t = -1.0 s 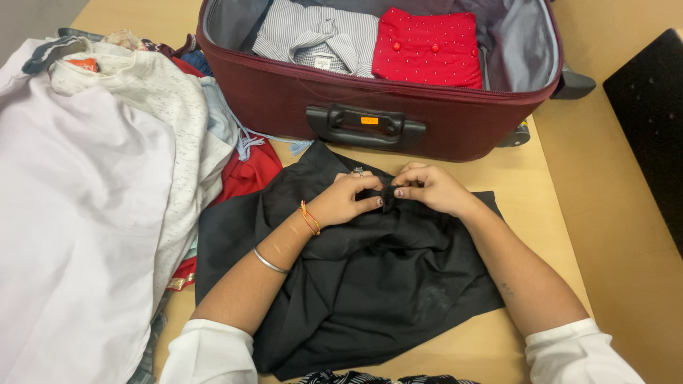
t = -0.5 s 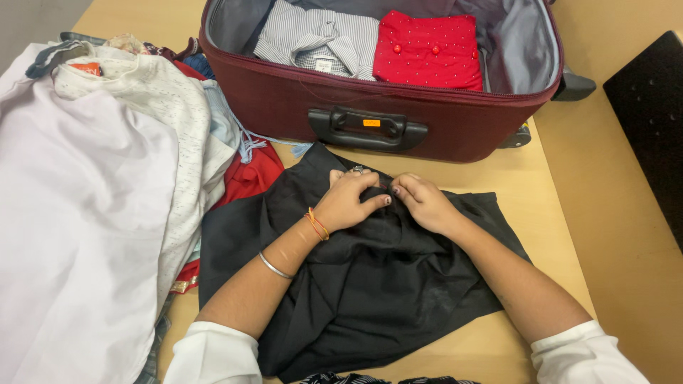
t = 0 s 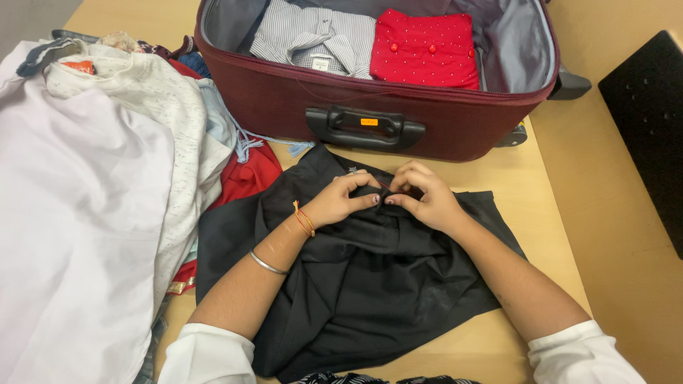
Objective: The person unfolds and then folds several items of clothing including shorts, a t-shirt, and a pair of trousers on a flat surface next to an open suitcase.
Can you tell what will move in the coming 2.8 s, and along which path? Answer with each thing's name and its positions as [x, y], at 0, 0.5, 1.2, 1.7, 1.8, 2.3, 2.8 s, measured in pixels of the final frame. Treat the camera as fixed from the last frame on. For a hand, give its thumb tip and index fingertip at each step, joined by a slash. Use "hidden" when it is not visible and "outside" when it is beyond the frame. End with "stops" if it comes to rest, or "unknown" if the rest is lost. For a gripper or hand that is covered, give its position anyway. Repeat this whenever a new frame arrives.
left hand: [380, 200]/[379, 197] [380, 208]/[380, 202] [386, 213]/[374, 202] [382, 206]/[384, 203] stops
right hand: [389, 201]/[394, 191] [393, 219]/[392, 206] [392, 215]/[392, 206] [384, 218]/[401, 207] [384, 212]/[403, 204] [379, 216]/[393, 204] [381, 222]/[400, 206]

